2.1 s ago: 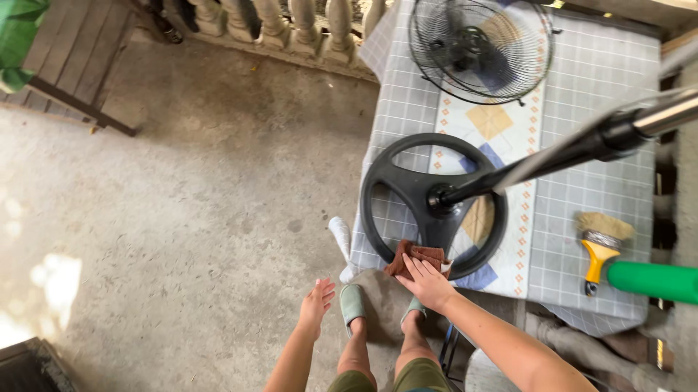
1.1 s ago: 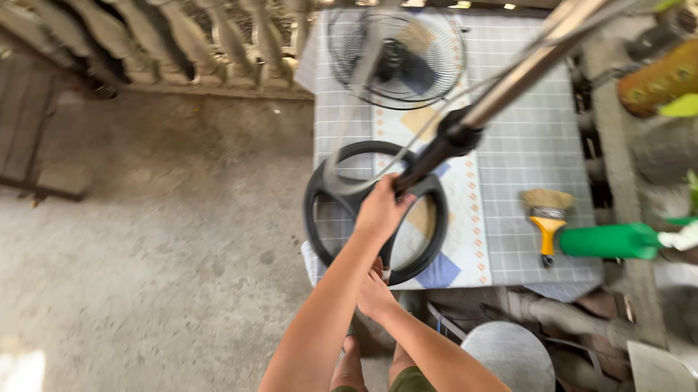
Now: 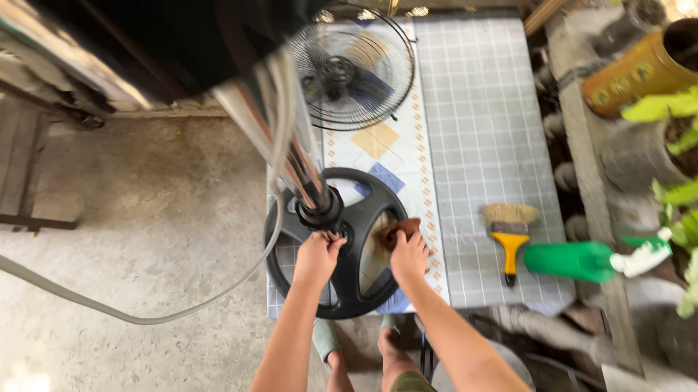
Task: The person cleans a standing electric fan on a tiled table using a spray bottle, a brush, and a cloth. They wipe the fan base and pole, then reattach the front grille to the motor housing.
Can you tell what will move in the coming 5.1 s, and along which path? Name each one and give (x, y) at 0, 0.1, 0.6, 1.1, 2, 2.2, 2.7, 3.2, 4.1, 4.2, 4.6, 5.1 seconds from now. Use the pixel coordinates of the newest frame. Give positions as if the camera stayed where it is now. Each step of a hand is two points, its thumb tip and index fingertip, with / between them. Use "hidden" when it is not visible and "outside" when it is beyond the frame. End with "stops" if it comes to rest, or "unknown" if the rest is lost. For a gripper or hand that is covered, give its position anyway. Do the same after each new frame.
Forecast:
brown cleaning cloth: (399, 231) (399, 215) (397, 269) (400, 206) (373, 227) (363, 256) (364, 219) (356, 214) (381, 199) (384, 198) (390, 204) (400, 233)
left hand: (344, 241)/(335, 240) (346, 241)/(335, 240) (345, 240)/(334, 238) (347, 239)/(336, 235) (357, 241)/(330, 215) (360, 242)/(332, 216) (357, 254)/(326, 228) (354, 251)/(325, 232) (356, 252)/(330, 233) (357, 251)/(330, 234) (356, 249)/(330, 233) (352, 246)/(322, 231)
right hand: (399, 245)/(399, 232) (400, 230)/(397, 219) (392, 280)/(397, 266) (399, 220)/(399, 209) (361, 251)/(360, 231) (352, 270)/(354, 246) (346, 244)/(329, 222) (343, 236)/(339, 216) (366, 210)/(371, 190) (365, 215)/(373, 191) (375, 210)/(376, 189) (394, 251)/(392, 228)

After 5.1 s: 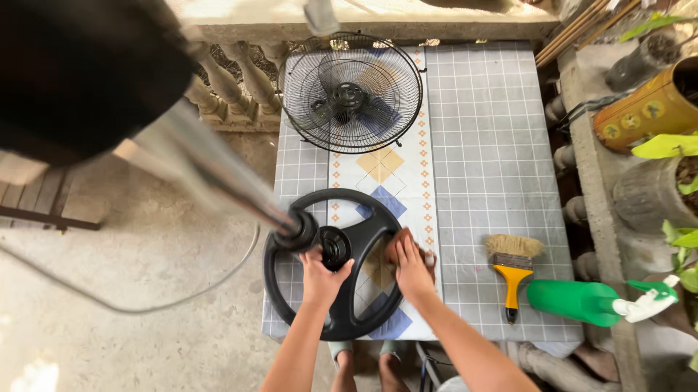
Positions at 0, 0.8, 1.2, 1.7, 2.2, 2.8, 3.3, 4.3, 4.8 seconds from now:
brown cleaning cloth: (406, 248) (444, 323) (447, 308) (465, 296) (462, 286) (457, 301) (374, 330) (246, 276) (257, 242)
green spray bottle: (580, 302) (580, 302) (580, 302) (566, 316) (516, 388) (579, 309) (573, 285) stops
left hand: (351, 260)/(323, 243) (382, 302)/(377, 284) (439, 296)/(448, 294) (451, 280)/(460, 272) (446, 273)/(456, 264) (441, 283)/(452, 275) (351, 311)/(369, 310) (260, 293)/(259, 275) (267, 255)/(270, 247)
right hand: (398, 267)/(398, 243) (491, 305)/(447, 302) (567, 306)/(622, 314) (561, 332)/(567, 296) outside/(501, 358) (574, 310)/(613, 296) (533, 315)/(576, 312) (326, 228)/(335, 224) (319, 232)/(323, 231)

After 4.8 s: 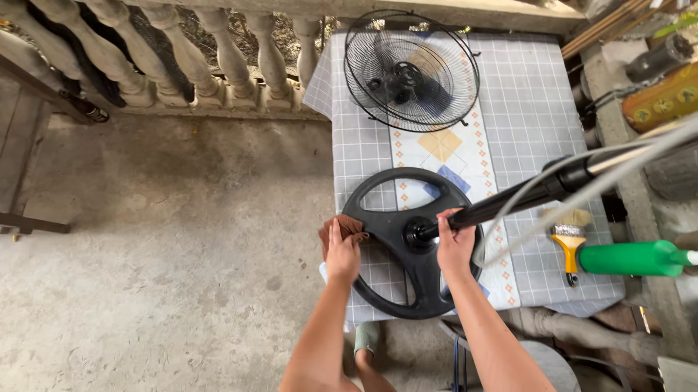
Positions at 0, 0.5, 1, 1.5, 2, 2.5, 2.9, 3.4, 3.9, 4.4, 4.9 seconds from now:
brown cleaning cloth: (340, 232) (350, 253) (385, 209) (361, 204) (409, 268) (394, 246) (394, 264) (340, 270) (384, 224) (402, 267) (395, 266)
left hand: (355, 245)/(354, 237) (367, 267)/(362, 252) (398, 223)/(408, 210) (364, 224)/(369, 204) (416, 286)/(418, 264) (412, 264)/(408, 244) (394, 281)/(404, 266) (336, 281)/(342, 267) (396, 241)/(407, 226) (405, 285)/(418, 268) (395, 284)/(404, 270)
right hand: (441, 217)/(446, 215) (438, 211)/(442, 212) (437, 211)/(440, 211) (434, 212)/(438, 211) (433, 213)/(439, 211) (434, 213)/(440, 211) (429, 235)/(447, 210) (412, 238)/(437, 233) (436, 235)/(455, 231) (438, 241)/(456, 231) (416, 244)/(440, 228)

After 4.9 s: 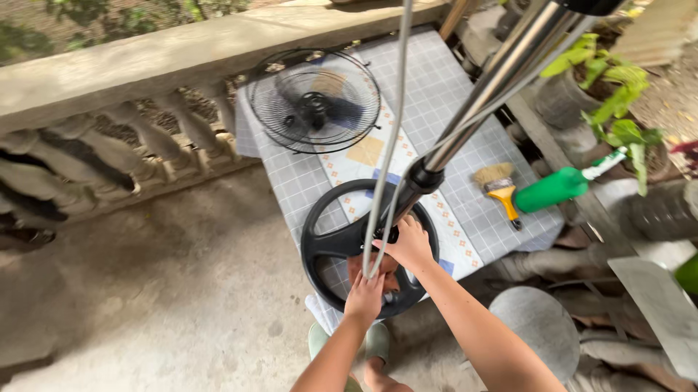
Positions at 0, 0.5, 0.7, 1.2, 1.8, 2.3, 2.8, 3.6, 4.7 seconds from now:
brown cleaning cloth: (372, 271) (331, 287) (308, 284) (266, 251) (307, 183) (324, 198) (324, 201) (400, 179) (359, 205)
left hand: (378, 287)/(381, 271) (304, 277)/(324, 271) (277, 274)/(296, 271) (243, 238)/(265, 245) (303, 204)/(304, 193) (318, 209)/(333, 198) (311, 215)/(326, 209) (390, 181)/(407, 185) (346, 211)/(365, 198)
right hand: (376, 245)/(392, 223) (371, 266)/(359, 272) (327, 284)/(320, 277) (286, 245)/(277, 244) (342, 227)/(350, 220) (334, 215)/(345, 207) (335, 203)/(346, 204) (341, 203)/(353, 204) (345, 227)/(351, 220)

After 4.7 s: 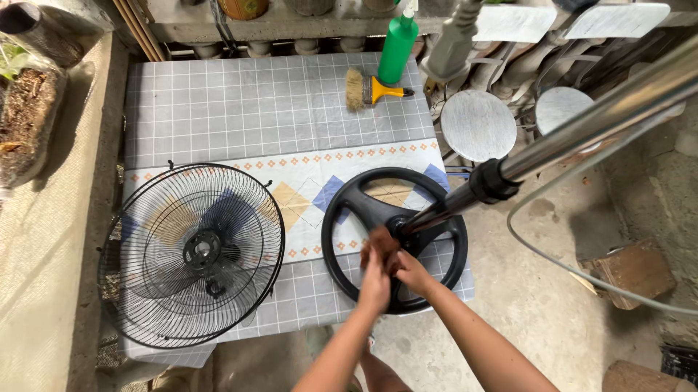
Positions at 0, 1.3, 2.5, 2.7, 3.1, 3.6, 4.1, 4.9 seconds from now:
brown cleaning cloth: (380, 249) (362, 220) (506, 314) (529, 307) (596, 301) (582, 217) (492, 179) (458, 243)
left hand: (381, 266)/(373, 240) (362, 245)/(362, 229) (388, 302)/(390, 296) (413, 293)/(413, 286) (548, 279)/(546, 263) (545, 201)/(545, 204) (466, 265)/(461, 262) (490, 277)/(466, 277)
right hand: (395, 272)/(389, 263) (406, 290)/(404, 279) (553, 319)/(519, 301) (573, 316)/(541, 298) (617, 293)/(582, 277) (614, 198)/(583, 193) (491, 171)/(474, 171) (468, 233)/(459, 242)

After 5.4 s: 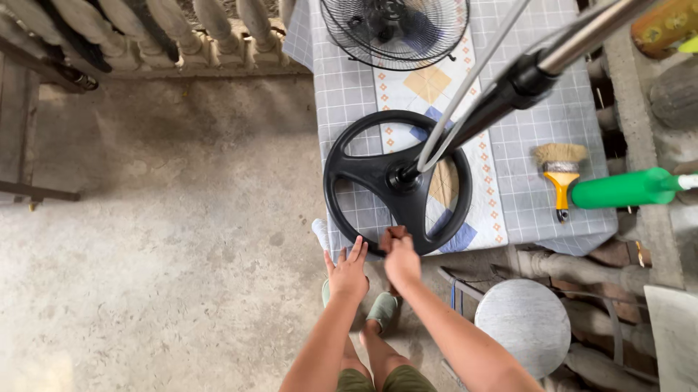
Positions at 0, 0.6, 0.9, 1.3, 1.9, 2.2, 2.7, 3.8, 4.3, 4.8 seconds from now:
brown cleaning cloth: (394, 238) (406, 248) (360, 220) (352, 231) (466, 220) (456, 234) (478, 145) (430, 195) (413, 193) (432, 194)
left hand: (356, 273)/(363, 242) (361, 277)/(363, 241) (351, 292)/(349, 267) (327, 299)/(331, 285) (382, 286)/(390, 273) (432, 274)/(431, 241) (440, 277)/(436, 239) (387, 318)/(381, 284) (364, 280)/(359, 250) (407, 199)/(395, 160)
right hand: (390, 252)/(389, 246) (404, 260)/(402, 249) (356, 232)/(355, 227) (357, 248)/(349, 238) (465, 237)/(459, 226) (449, 248)/(442, 237) (474, 162)/(468, 162) (433, 217)/(428, 196) (420, 209)/(415, 192) (431, 178)/(418, 168)

